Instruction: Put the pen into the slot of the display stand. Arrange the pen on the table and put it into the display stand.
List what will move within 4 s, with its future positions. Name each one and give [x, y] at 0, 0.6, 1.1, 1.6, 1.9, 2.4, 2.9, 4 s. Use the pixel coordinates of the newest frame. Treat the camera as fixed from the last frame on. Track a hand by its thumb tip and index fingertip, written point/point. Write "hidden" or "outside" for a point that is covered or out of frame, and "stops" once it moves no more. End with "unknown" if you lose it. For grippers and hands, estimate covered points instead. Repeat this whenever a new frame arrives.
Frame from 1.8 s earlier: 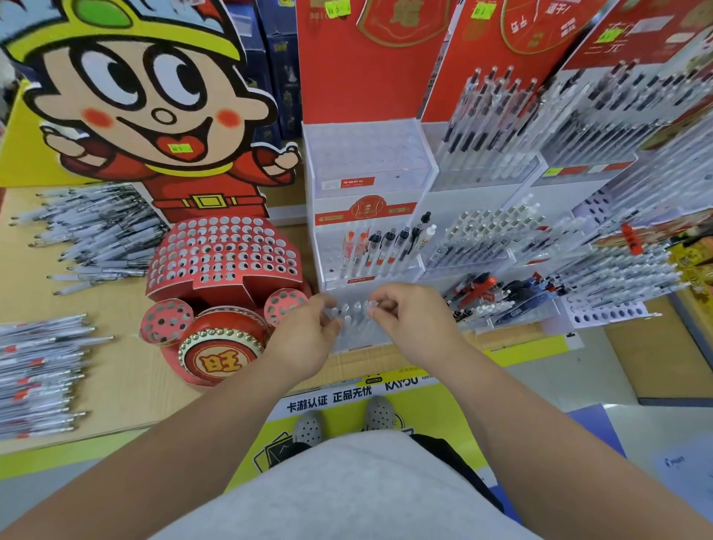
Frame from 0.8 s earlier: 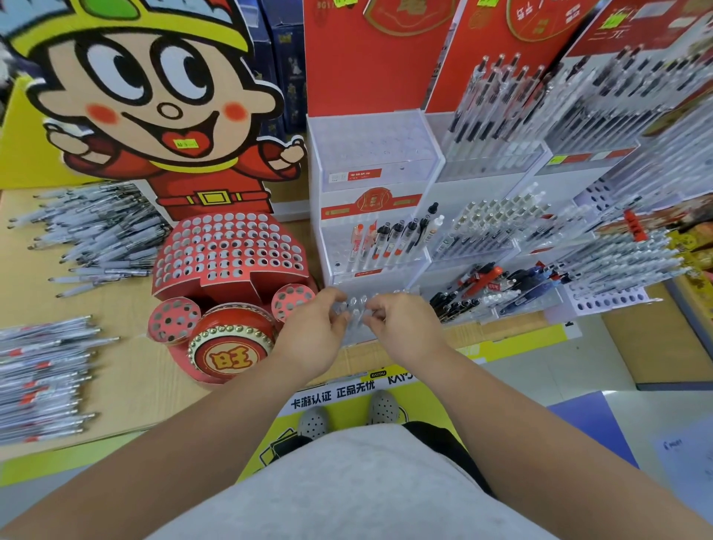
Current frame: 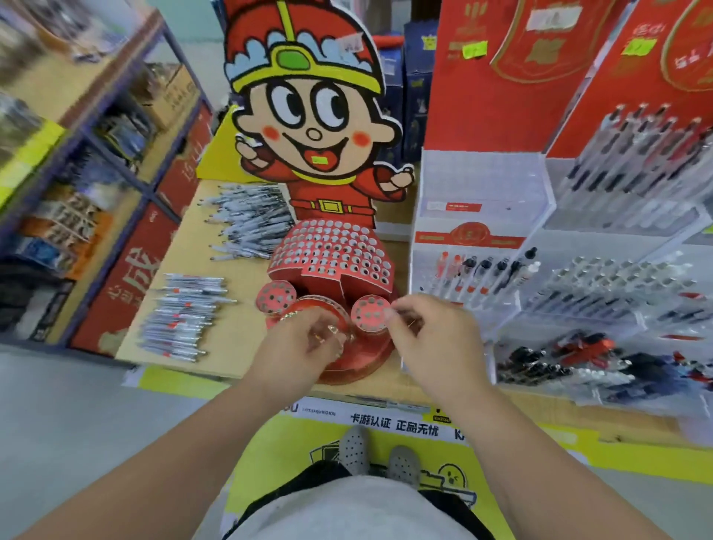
left hand: [340, 337]/[339, 329] [164, 345]/[154, 330] [132, 305]/[136, 282] [147, 294]/[158, 272] [157, 282]/[178, 261] [166, 297]/[190, 278] [172, 297]/[194, 277] [174, 292]/[201, 275]
right hand: [388, 311]/[388, 311] [185, 331]/[200, 316] [168, 329]/[198, 327] [181, 318]/[203, 317] [181, 330]/[201, 345] [160, 343]/[178, 372] [163, 333]/[184, 363] [169, 330]/[161, 339]

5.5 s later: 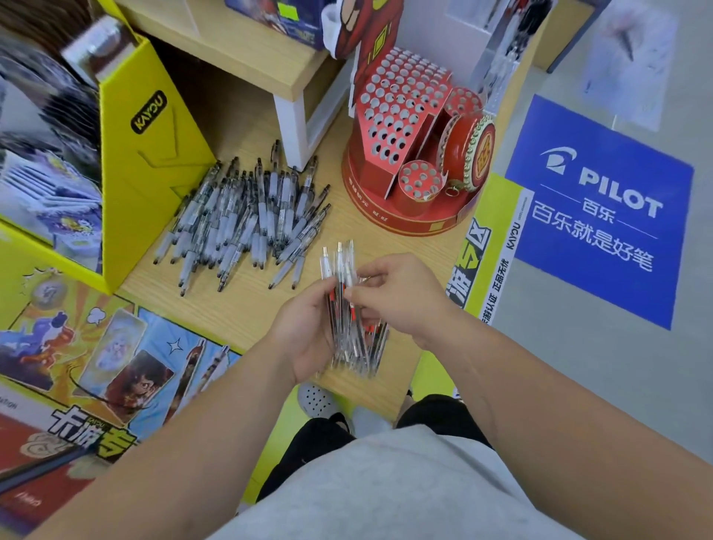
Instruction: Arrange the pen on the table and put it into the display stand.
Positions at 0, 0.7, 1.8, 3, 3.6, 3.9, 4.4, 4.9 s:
bunch of clear pens: [341, 312] [312, 299] [303, 324] [316, 330] [349, 308] [337, 305] [302, 323] [305, 334]
left hand: [337, 281]/[369, 286] [322, 288]/[324, 288] [318, 317]/[314, 311] [329, 323]/[324, 315] [345, 272]/[377, 279] [351, 282]/[358, 288] [321, 300]/[315, 302] [321, 312]/[317, 314]
right hand: [345, 295]/[348, 280] [388, 285]/[398, 304] [389, 320]/[407, 330] [392, 316]/[408, 320] [338, 291]/[344, 282] [352, 294]/[352, 285] [384, 306]/[401, 323] [400, 326]/[412, 328]

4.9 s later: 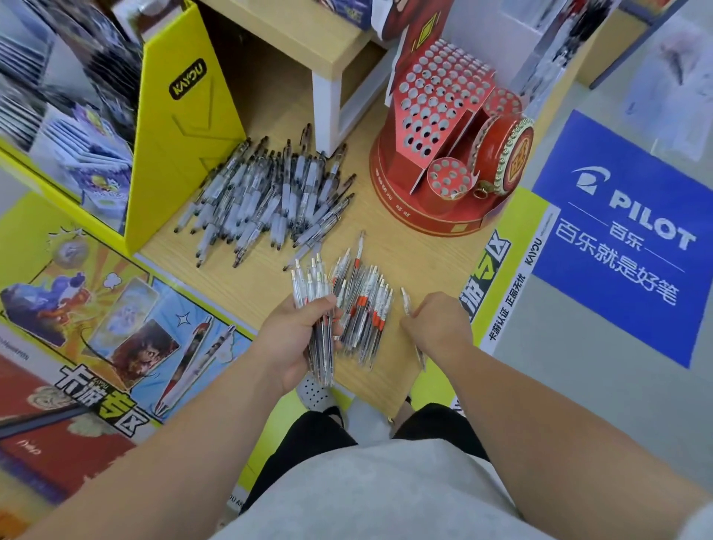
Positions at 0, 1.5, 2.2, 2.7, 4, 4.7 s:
bunch of clear pens: [316, 317] [691, 50] outside outside outside outside
clear retractable pen: [413, 328] outside outside outside outside outside
left hand: [335, 298]/[330, 300] [712, 3]/outside outside outside outside outside
right hand: [411, 324]/[423, 327] outside outside outside outside outside

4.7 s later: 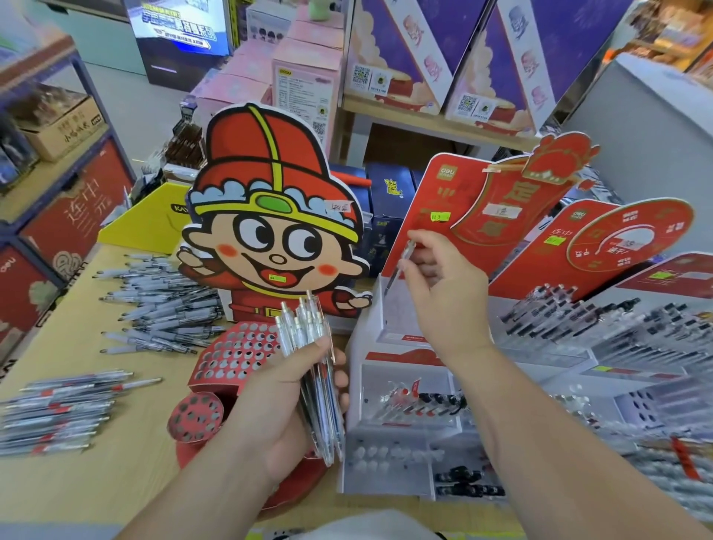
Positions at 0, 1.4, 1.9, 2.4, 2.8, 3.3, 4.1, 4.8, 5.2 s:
bunch of clear pens: [313, 376] [323, 388] [314, 388] [317, 386] [319, 385] [334, 387] [355, 379] [332, 378] [328, 377]
clear retractable pen: hidden [464, 255] [434, 265] [412, 272] stops
clear retractable pen: hidden hidden hidden hidden hidden hidden [391, 358] [441, 268] [426, 275]
left hand: [334, 339]/[348, 356] [358, 364]/[353, 359] [348, 365]/[342, 357] [349, 363]/[346, 355] [351, 361]/[348, 354] [374, 374]/[364, 358] [394, 357]/[384, 340] [354, 345]/[360, 343] [348, 344]/[357, 343]
right hand: [406, 260]/[406, 233] [485, 238]/[498, 237] [445, 244]/[459, 247] [420, 249]/[433, 252] [417, 253]/[428, 260] [361, 324]/[374, 335] [405, 319]/[410, 314] [449, 244]/[461, 246] [427, 260]/[441, 255]

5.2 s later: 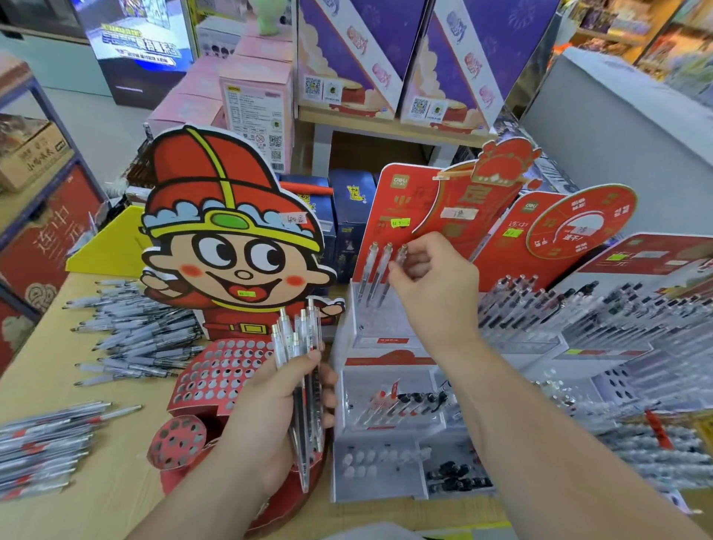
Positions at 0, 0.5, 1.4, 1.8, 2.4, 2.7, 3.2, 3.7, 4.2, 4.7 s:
bunch of clear pens: [302, 387] [307, 389] [318, 394] [315, 392] [303, 395] [303, 398] [342, 407] [355, 403] [335, 391] [325, 395]
clear retractable pen: hidden hidden [423, 298] [431, 260] [405, 276] stops
clear retractable pen: hidden hidden hidden hidden hidden hidden [362, 377] [394, 360] [457, 259] [434, 263]
left hand: [319, 352]/[329, 350] [328, 357]/[337, 355] [341, 360]/[345, 350] [337, 358]/[344, 346] [327, 361]/[333, 348] [327, 364]/[332, 350] [379, 384]/[380, 381] [386, 373]/[387, 366] [364, 354]/[366, 349] [353, 361]/[356, 354]
right hand: [392, 261]/[404, 255] [393, 259]/[406, 250] [440, 274]/[444, 278] [444, 239]/[451, 244] [408, 262]/[415, 269] [406, 266]/[413, 268] [359, 338]/[369, 342] [398, 325]/[404, 322] [467, 246]/[472, 231] [438, 243]/[442, 230]

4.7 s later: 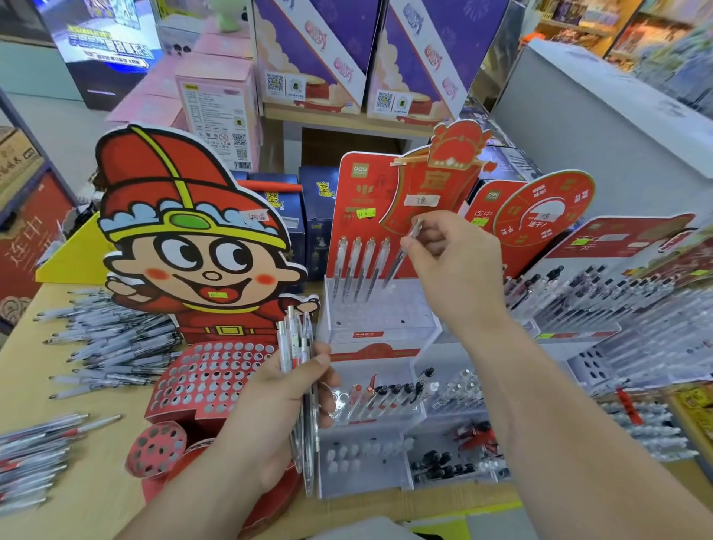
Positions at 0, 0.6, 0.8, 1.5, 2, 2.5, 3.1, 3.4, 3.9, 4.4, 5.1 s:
bunch of clear pens: [300, 392] [294, 394] [296, 395] [325, 402] [308, 393] [314, 390] [290, 380] [285, 376] [283, 383] [283, 385] [288, 388]
clear retractable pen: [402, 255] [389, 270] stops
clear retractable pen: hidden hidden hidden [340, 366] [370, 321] [351, 360] [427, 275] [419, 243] [402, 266] stops
left hand: [326, 356]/[331, 349] [322, 356]/[327, 348] [324, 358]/[328, 348] [361, 370]/[367, 362] [339, 361]/[342, 363] [347, 360]/[350, 369] [321, 337]/[326, 338] [313, 336]/[321, 336] [308, 343]/[315, 346] [309, 348]/[316, 347] [318, 354]/[324, 352]
right hand: [406, 235]/[410, 223] [392, 255]/[397, 260] [391, 256]/[395, 256] [340, 338]/[348, 342] [403, 290]/[394, 287] [350, 372]/[353, 365] [425, 258]/[423, 239] [421, 231]/[425, 219] [405, 254]/[412, 249] [412, 254]/[423, 264] [412, 254]/[426, 260]

